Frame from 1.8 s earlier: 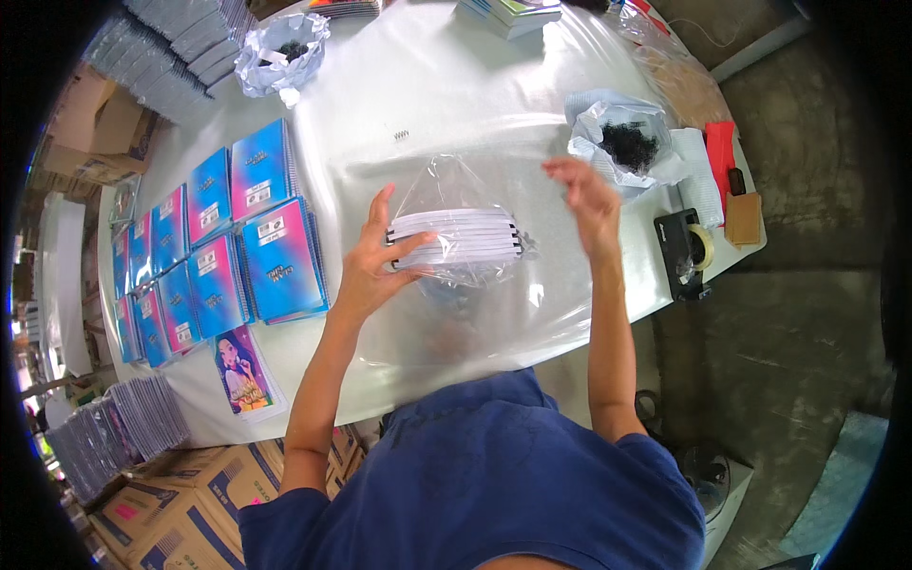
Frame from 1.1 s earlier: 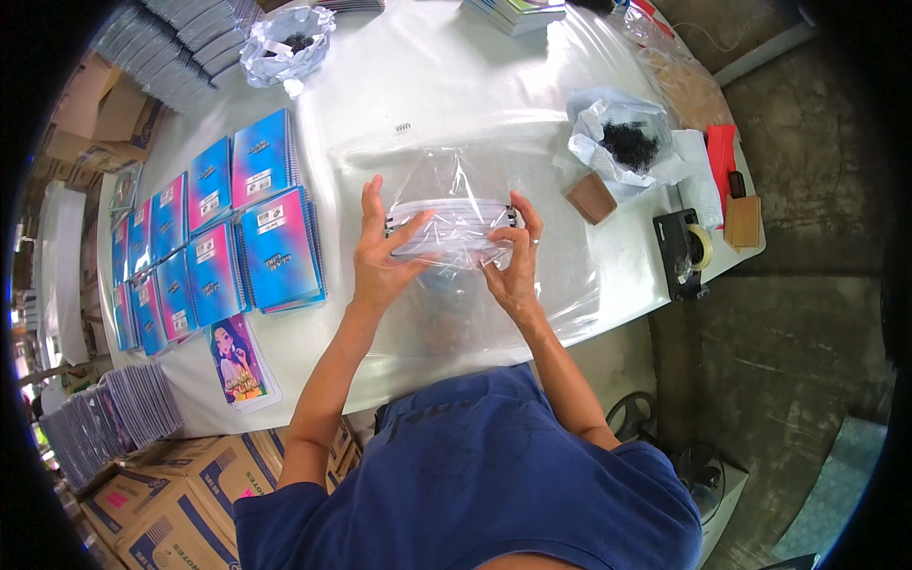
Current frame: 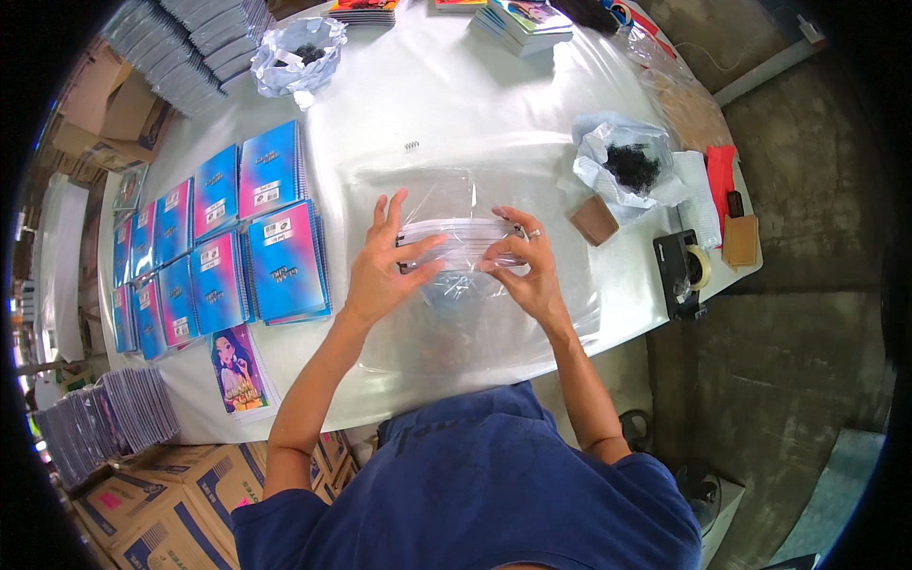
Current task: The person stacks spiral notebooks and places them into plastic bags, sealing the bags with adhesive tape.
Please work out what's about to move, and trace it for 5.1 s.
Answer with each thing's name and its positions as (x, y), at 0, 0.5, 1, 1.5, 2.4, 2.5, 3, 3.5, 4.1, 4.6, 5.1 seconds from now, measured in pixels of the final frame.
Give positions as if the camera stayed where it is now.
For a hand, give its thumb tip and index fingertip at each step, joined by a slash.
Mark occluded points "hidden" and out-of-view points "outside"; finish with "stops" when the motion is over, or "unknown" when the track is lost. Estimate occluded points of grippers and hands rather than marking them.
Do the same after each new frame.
plastic-wrapped bundle of spiral notebooks: (459, 248) (458, 243) (459, 247) (460, 250) (461, 258) (460, 261) (469, 251) (476, 250) (478, 260) (473, 250) (473, 244)
left hand: (438, 269)/(441, 239) (448, 243)/(444, 190) (440, 233)/(447, 226) (438, 235)/(447, 223) (423, 276)/(457, 223) (421, 275)/(458, 230) (422, 273)/(466, 253) (449, 278)/(464, 211) (429, 275)/(436, 203) (432, 264)/(442, 195) (453, 271)/(459, 208)
right hand: (478, 269)/(493, 255) (477, 237)/(490, 223) (479, 236)/(474, 221) (475, 238)/(469, 221) (483, 242)/(463, 232) (485, 241)/(464, 232) (457, 276)/(449, 293) (456, 272)/(447, 277) (693, 300)/(688, 302) (704, 323)/(707, 327) (456, 264)/(460, 284)

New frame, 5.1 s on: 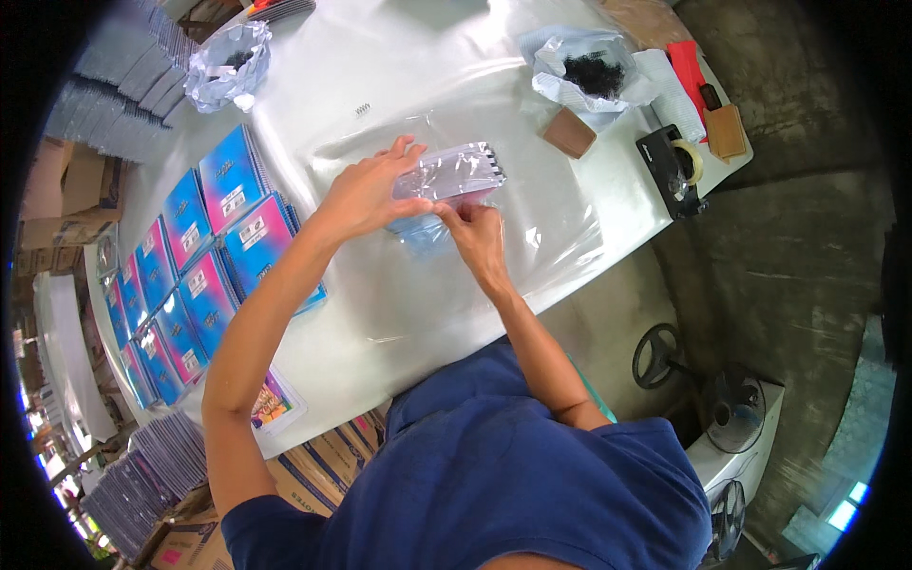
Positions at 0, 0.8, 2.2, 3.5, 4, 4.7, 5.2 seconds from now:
plastic-wrapped bundle of spiral notebooks: (445, 182) (431, 183) (416, 204) (417, 209) (416, 206) stops
left hand: (430, 213)/(420, 150) (344, 307)/(287, 280) (402, 261)/(380, 209) (409, 248)/(394, 207) (407, 247)/(388, 208) (396, 256)/(376, 222) (400, 220)/(394, 192)
right hand: (433, 208)/(444, 228) (457, 183)/(398, 141) (424, 165)/(358, 130) (471, 200)/(451, 192) (476, 226)/(458, 180) (455, 214)/(447, 195) (442, 198)/(447, 184)

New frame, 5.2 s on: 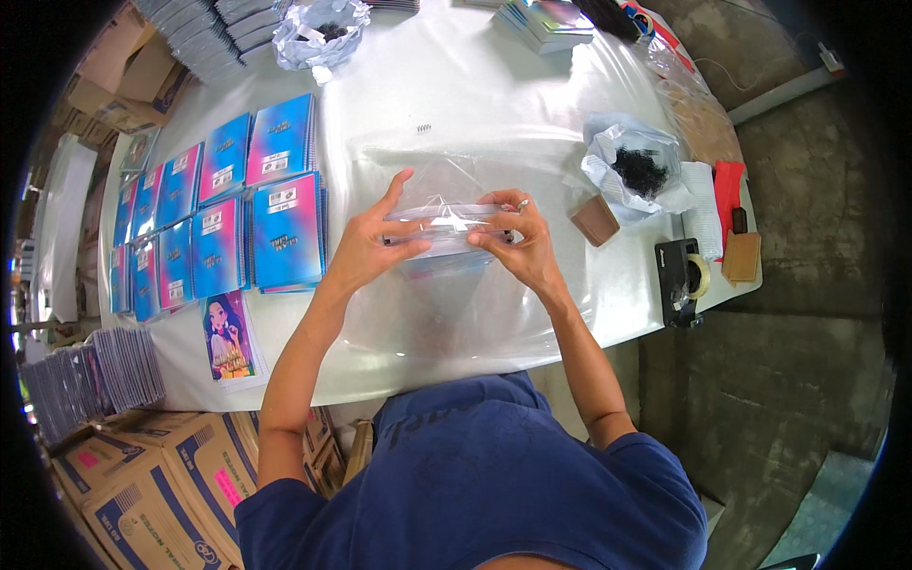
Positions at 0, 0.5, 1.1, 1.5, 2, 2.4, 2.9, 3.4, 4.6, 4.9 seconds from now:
plastic-wrapped bundle of spiral notebooks: (447, 235) (448, 239) (450, 241) (462, 234) (465, 240) (457, 236) (459, 244) (457, 238) (261, 294) (95, 370)
left hand: (426, 246)/(429, 219) (427, 222)/(429, 192) (419, 252)/(444, 215) (415, 264)/(459, 237) (437, 271)/(464, 212) (428, 257)/(443, 186) (413, 257)/(426, 181) (433, 256)/(432, 181) (208, 376)/(219, 351) (222, 422)/(209, 408)
right hand: (469, 242)/(478, 231) (468, 227)/(471, 210) (476, 229)/(457, 220) (496, 255)/(495, 253) (455, 265)/(447, 273) (582, 296)/(580, 291) (696, 316)/(691, 314) (568, 303)/(566, 309) (289, 267)/(286, 270) (94, 350)/(103, 342)

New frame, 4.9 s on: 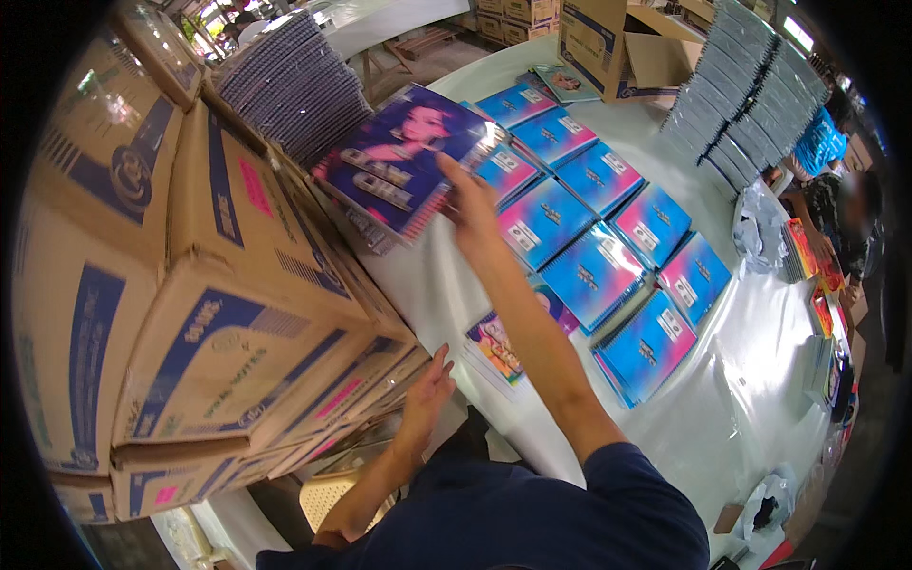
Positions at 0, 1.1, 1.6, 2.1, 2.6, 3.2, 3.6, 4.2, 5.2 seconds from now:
plastic-wrapped bundle of spiral notebooks: (403, 160) (377, 129) stops
blue and pink spiral notebook: (464, 131) (454, 134) (455, 132) (472, 117) (600, 258) (614, 260) (615, 263) (639, 237) (639, 237)
blue and pink spiral notebook: hidden hidden hidden hidden (474, 115) (458, 129) (557, 117) (611, 229) (587, 243)
blue and pink spiral notebook: (513, 104) (513, 104) (513, 104) (513, 104) (513, 104) (513, 104) (513, 104) (513, 104) (631, 228)
left hand: (455, 381)/(447, 347) (485, 144)/(467, 125) (488, 140)/(477, 118) (488, 122)/(492, 116) (573, 243)/(594, 244) (482, 147)/(470, 124) (533, 147)/(545, 129) (547, 136)/(543, 112) (585, 209)/(609, 210)
right hand: (449, 160)/(449, 164) (600, 312)/(594, 321) (584, 222)/(572, 232) (596, 236)/(573, 252) (663, 247)/(635, 248) (627, 275)/(629, 271) (637, 277)/(627, 279) (619, 277)/(624, 272) (664, 277)/(627, 274)

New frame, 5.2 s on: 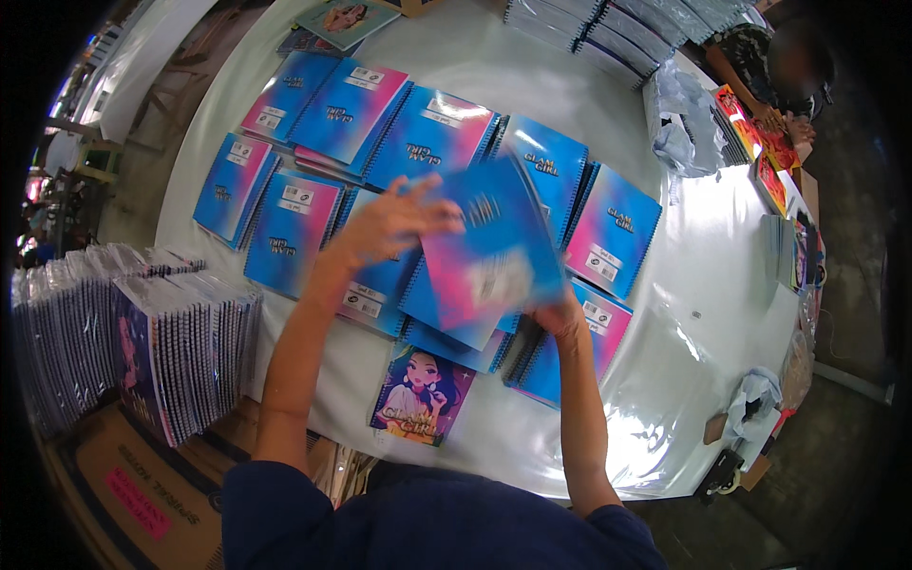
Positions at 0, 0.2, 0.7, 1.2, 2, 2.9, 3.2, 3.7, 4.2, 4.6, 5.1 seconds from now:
blue and pink spiral notebook: (510, 212) (510, 211) (513, 212) (508, 208) (616, 292) stops
blue and pink spiral notebook: (435, 306) (490, 232) (490, 231) hidden hidden hidden hidden hidden hidden hidden hidden
blue and pink spiral notebook: (492, 242) (479, 301) (466, 298) (514, 303) hidden hidden hidden hidden hidden hidden hidden
blue and pink spiral notebook: (349, 111) (349, 111) (358, 115) (464, 284) (569, 369) (569, 368) (570, 364) (573, 358) (512, 351) stops
blue and pink spiral notebook: (373, 278) (373, 278) (373, 278) (373, 278) (367, 253) (605, 370) (584, 384) (537, 386) (591, 366) (594, 367) (581, 326)
blue and pink spiral notebook: (430, 142) (430, 142) (430, 142) (430, 142) (430, 142) (430, 142) (430, 142) (430, 142) (430, 138) (501, 139) (584, 361)
blue and pink spiral notebook: (544, 168) (544, 168) (544, 168) (544, 168) (544, 168) (544, 168) (544, 168) (544, 168) (544, 168) (544, 168) (527, 180)
left hand: (417, 227)/(450, 217) (444, 274)/(476, 279) (379, 155)/(368, 117) (446, 309)/(460, 252) (399, 259)/(365, 212) (558, 387)/(582, 331) (547, 336)/(558, 303) (532, 373)/(561, 351) (468, 166)/(442, 131) (484, 186)/(486, 137) (565, 240)/(555, 188)
right hand: (562, 251)/(512, 256) (561, 257)/(516, 259) (509, 285)/(517, 266) (516, 284)/(523, 263) (605, 359)/(614, 337) (605, 350)/(604, 332) (642, 357)/(614, 335) (625, 386)/(616, 339) (591, 369)/(604, 345) (594, 364)/(607, 342) (599, 365)/(606, 341)

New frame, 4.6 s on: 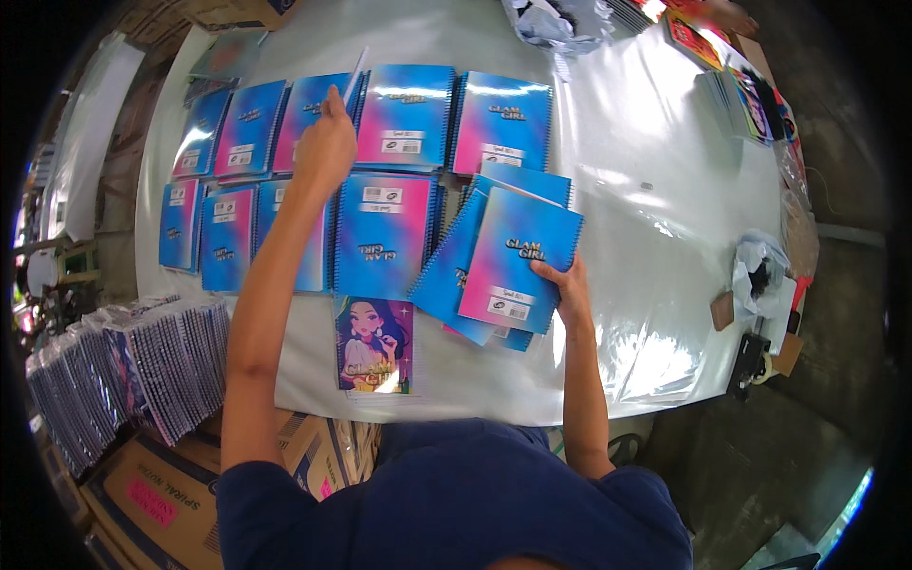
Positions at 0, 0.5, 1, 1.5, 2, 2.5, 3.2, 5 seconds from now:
blue and pink spiral notebook: (519, 259) (478, 218) (486, 211) (484, 210) hidden hidden hidden hidden
blue and pink spiral notebook: (349, 88) (515, 261) (515, 261) (515, 261) (474, 227) (484, 255) hidden hidden
blue and pink spiral notebook: (405, 115) (399, 113) (388, 110) (391, 108) (525, 261) (535, 267) (573, 249) hidden
blue and pink spiral notebook: (382, 234) (382, 234) (382, 234) (382, 234) (382, 234) (388, 218) (507, 284) hidden
left hand: (351, 132)/(338, 93) (459, 151)/(431, 109) (439, 143)/(433, 94) (420, 132)/(416, 97) (490, 302)/(507, 259) (387, 280)/(388, 232) (539, 137)/(527, 99) (595, 381)/(592, 293)
right hand: (534, 263)/(548, 238) (534, 260)/(542, 235) (533, 259)/(541, 237) (531, 257)/(537, 233) (547, 253)/(546, 239) (560, 254)/(557, 242) (553, 266)/(554, 250) (614, 380)/(647, 326)

